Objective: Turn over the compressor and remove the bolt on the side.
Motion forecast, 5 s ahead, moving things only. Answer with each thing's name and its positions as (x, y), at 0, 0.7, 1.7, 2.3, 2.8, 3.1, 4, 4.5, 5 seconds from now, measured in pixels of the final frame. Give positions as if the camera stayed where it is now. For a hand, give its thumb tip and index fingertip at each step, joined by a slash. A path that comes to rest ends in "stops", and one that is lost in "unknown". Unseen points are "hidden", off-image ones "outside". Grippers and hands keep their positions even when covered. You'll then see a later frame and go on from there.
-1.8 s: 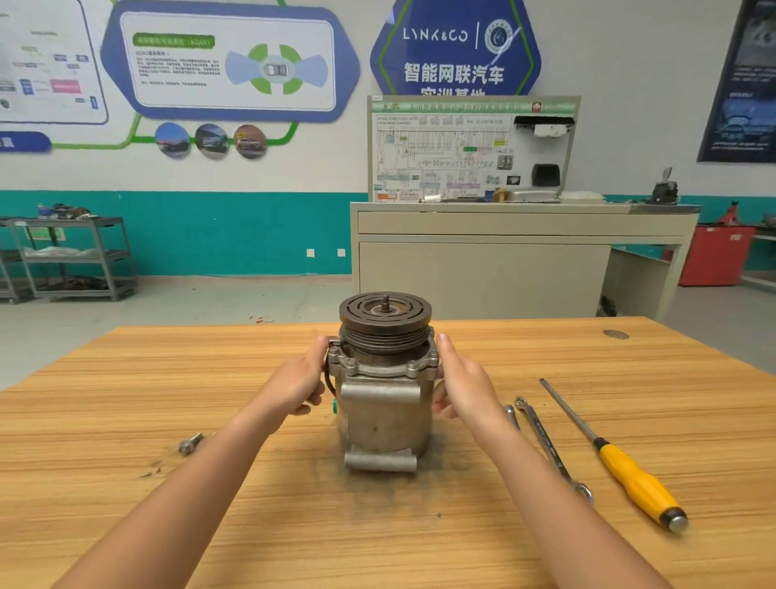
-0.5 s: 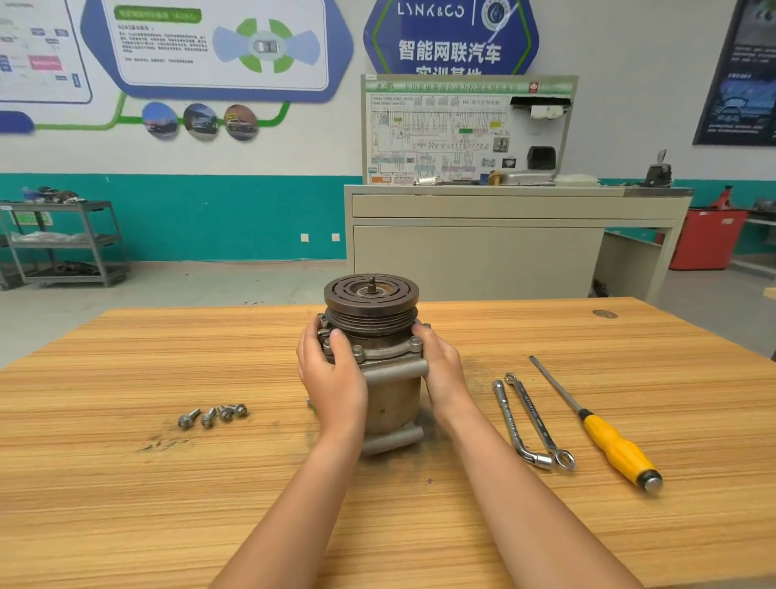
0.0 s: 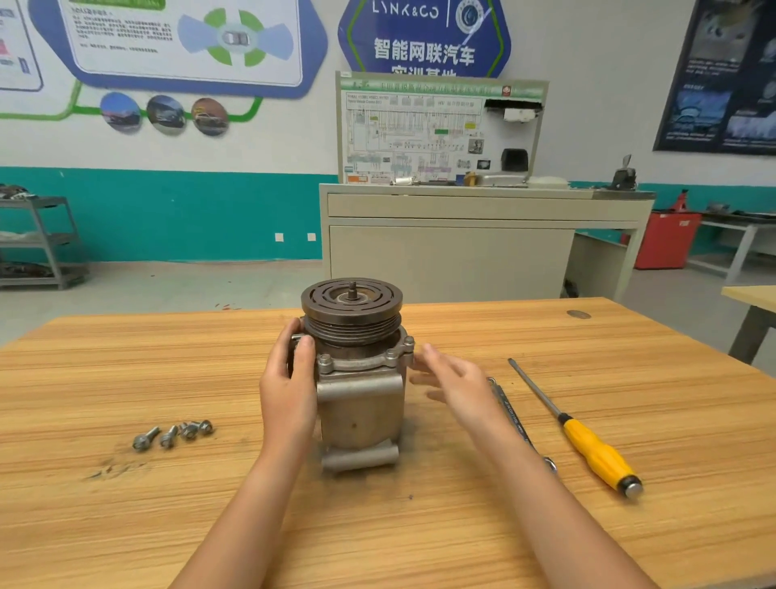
offset ring wrench: (517, 424) (520, 387) (468, 389) (449, 320) (492, 353) (478, 373) (422, 313) (477, 375) (481, 366)
left hand: (301, 337)/(294, 310) (301, 367)/(287, 331) (327, 374)/(294, 328) (323, 374)/(295, 329) (323, 374)/(296, 330) stops
right hand: (416, 348)/(406, 356) (500, 370)/(496, 382) (465, 390)/(411, 321) (460, 328)/(431, 310) (497, 361)/(472, 337) (489, 368)/(441, 334) (430, 313)/(407, 297) (481, 371)/(421, 314) (487, 360)/(434, 304)

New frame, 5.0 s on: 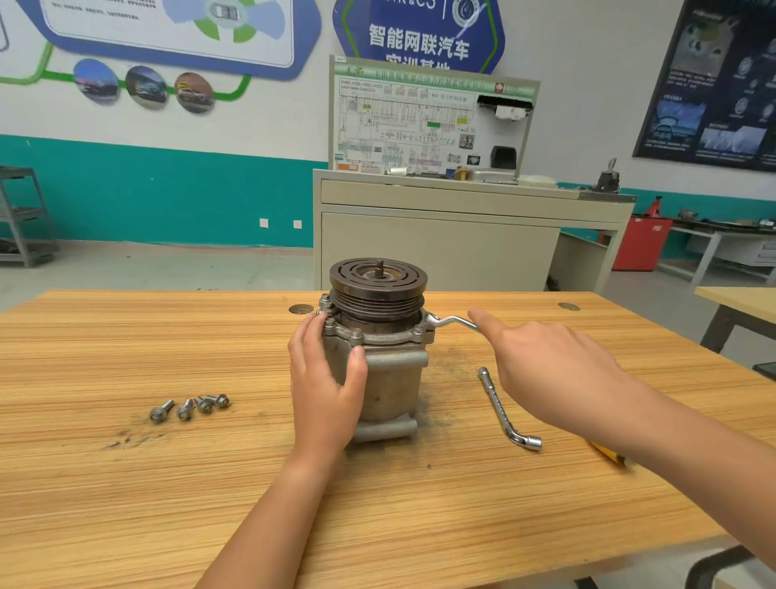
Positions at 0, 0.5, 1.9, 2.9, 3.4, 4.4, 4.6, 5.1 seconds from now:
offset ring wrench: (512, 340) (507, 348) (504, 321) (516, 319) (461, 287) (509, 338) (507, 327) (445, 283)
left hand: (357, 345)/(327, 307) (356, 345)/(326, 308) (356, 347)/(312, 303) stops
right hand: (513, 336)/(463, 283) (476, 342)/(439, 286) (485, 319)/(462, 318) (504, 308)/(454, 287) (468, 287)/(448, 284) (493, 328)/(464, 301) (482, 320)/(465, 318) (461, 288)/(440, 283)

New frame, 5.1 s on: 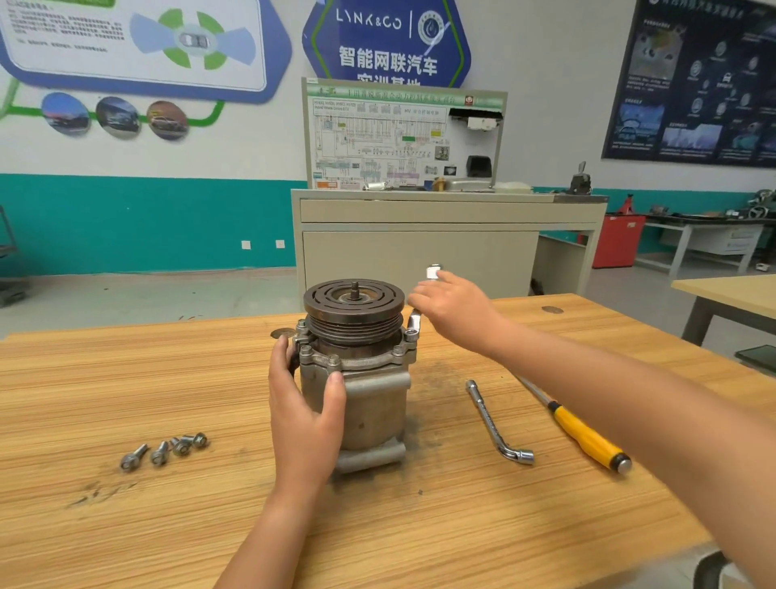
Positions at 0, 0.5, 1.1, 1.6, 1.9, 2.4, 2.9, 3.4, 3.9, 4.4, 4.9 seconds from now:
offset ring wrench: (424, 299) (500, 323) (485, 343) (497, 334) (477, 315) (462, 272) (494, 352) (492, 337) (416, 302) (502, 318) (489, 345)
right hand: (441, 303)/(420, 299) (483, 319)/(462, 302) (464, 343)/(447, 353) (457, 329)/(448, 327) (465, 308)/(435, 300) (447, 273)/(439, 257) (475, 343)/(439, 317) (460, 334)/(442, 325) (440, 304)/(418, 301) (477, 308)/(459, 291) (471, 343)/(449, 329)

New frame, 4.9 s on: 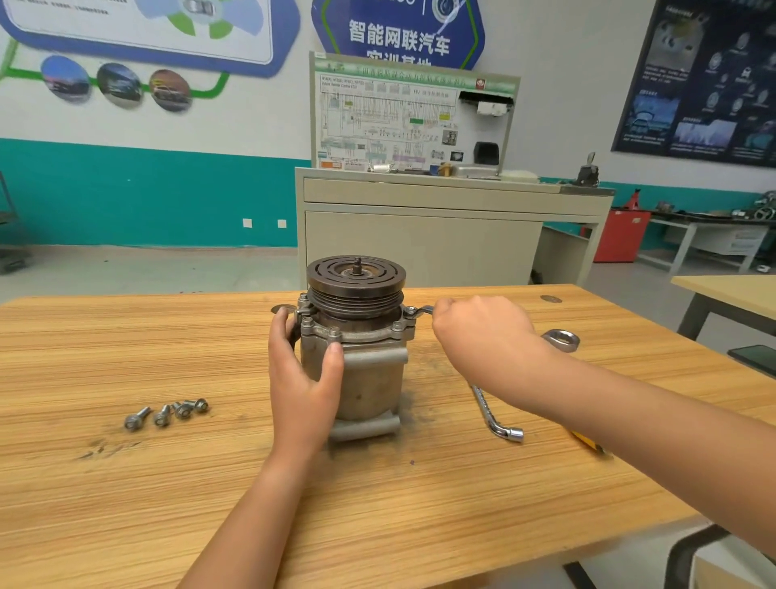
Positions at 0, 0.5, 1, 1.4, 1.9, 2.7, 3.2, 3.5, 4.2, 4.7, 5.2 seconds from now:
offset ring wrench: (486, 324) (423, 278) (492, 312) (485, 328) (427, 281) (486, 333) (485, 312) (440, 280) (493, 325) (490, 304) (459, 252)
right hand: (469, 322)/(448, 308) (427, 274)/(412, 274) (466, 303)/(462, 311) (470, 321)/(450, 316) (436, 280)/(417, 275) (471, 324)/(446, 308) (456, 315)/(460, 324) (446, 280)/(435, 281) (477, 320)/(453, 312) (467, 299)/(444, 286) (444, 245)/(441, 237)

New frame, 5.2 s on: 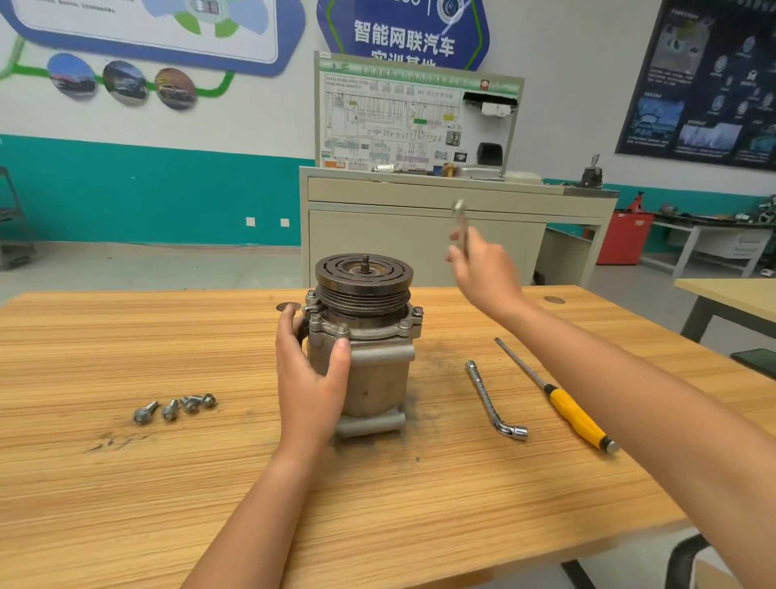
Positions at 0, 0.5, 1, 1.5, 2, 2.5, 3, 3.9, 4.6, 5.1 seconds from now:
offset ring wrench: (466, 251) (499, 324) (461, 282) (487, 271) (496, 326) (441, 279) (505, 280) (459, 279) (496, 326) (494, 322)
left hand: (341, 338)/(293, 298) (343, 339)/(294, 298) (342, 339)/(294, 298) (343, 340)/(293, 296) (343, 341)/(291, 296) (344, 339)/(292, 294) (342, 338)/(301, 296) (342, 339)/(307, 299) stops
right hand: (451, 244)/(447, 236) (487, 318)/(457, 296) (463, 281)/(444, 278) (478, 279)/(465, 254) (484, 316)/(446, 297) (444, 276)/(430, 273) (491, 274)/(483, 267) (457, 278)/(442, 279) (482, 321)/(457, 302) (482, 312)/(456, 300)

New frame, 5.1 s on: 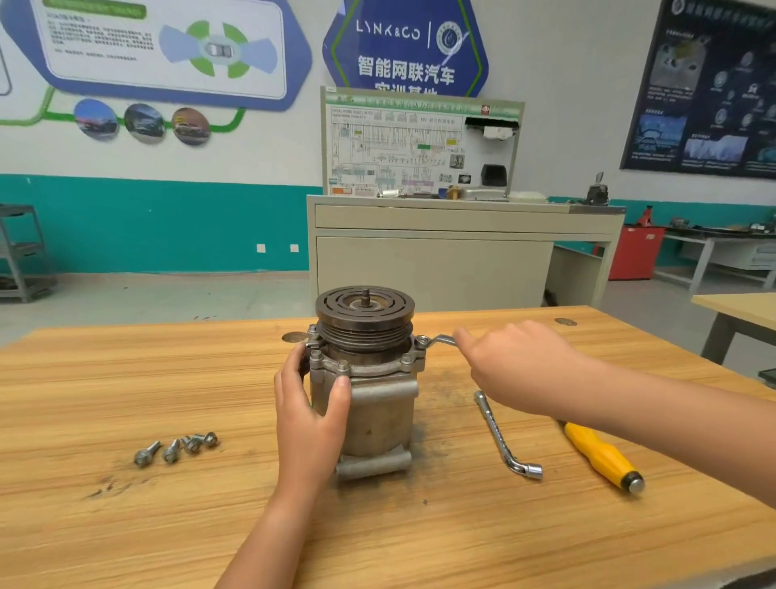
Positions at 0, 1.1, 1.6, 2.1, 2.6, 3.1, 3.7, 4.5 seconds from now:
offset ring wrench: (500, 353) (498, 356) (492, 346) (434, 304) (495, 334) (507, 343) (458, 288) (515, 360)
right hand: (486, 343)/(459, 330) (483, 354)/(464, 345) (476, 348)/(466, 346) (434, 305)/(420, 301) (467, 327)/(467, 326) (473, 342)/(462, 333) (441, 282)/(432, 269) (497, 350)/(470, 336)

